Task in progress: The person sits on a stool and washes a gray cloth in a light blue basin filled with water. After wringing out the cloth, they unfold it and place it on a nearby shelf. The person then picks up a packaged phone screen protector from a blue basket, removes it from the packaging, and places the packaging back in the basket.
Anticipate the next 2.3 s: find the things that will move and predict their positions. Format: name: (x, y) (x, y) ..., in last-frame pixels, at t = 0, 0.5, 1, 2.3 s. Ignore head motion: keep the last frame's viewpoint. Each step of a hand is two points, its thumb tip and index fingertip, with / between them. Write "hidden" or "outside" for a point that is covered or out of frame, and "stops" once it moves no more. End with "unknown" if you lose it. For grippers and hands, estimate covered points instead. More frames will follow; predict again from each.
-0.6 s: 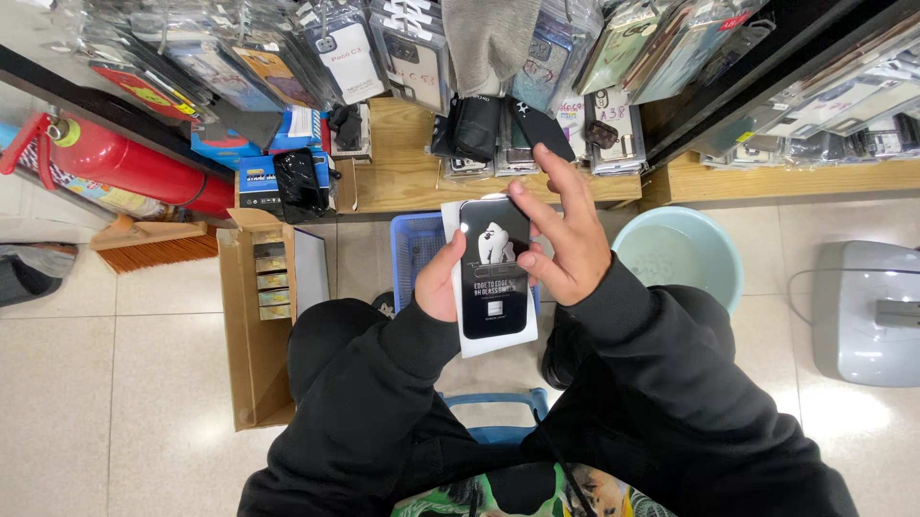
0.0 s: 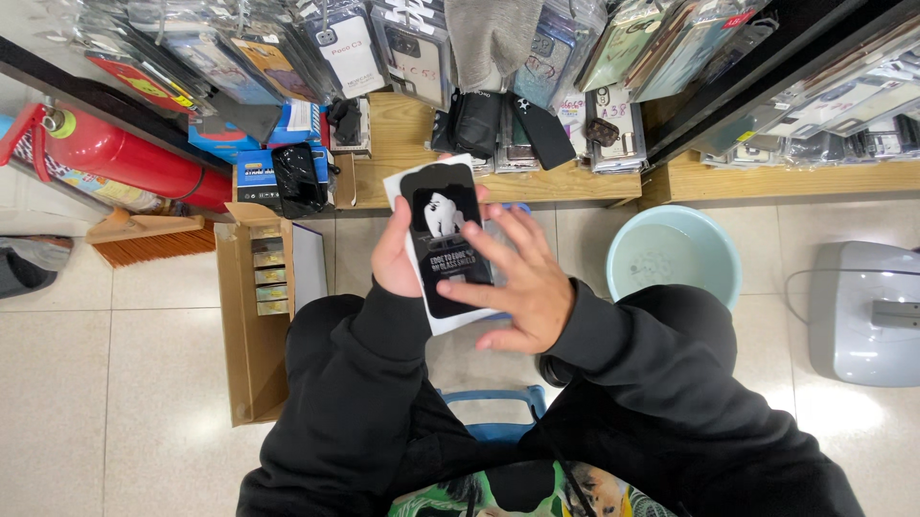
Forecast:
black screen protector with white packaging: (444, 243) (462, 254) (488, 274) (488, 273)
left hand: (400, 192)/(459, 164) (403, 192)/(493, 178) (450, 213)/(521, 230) (451, 217)/(512, 224)
right hand: (479, 353)/(441, 292) (483, 346)/(446, 294) (532, 274)/(509, 195) (523, 293)/(500, 212)

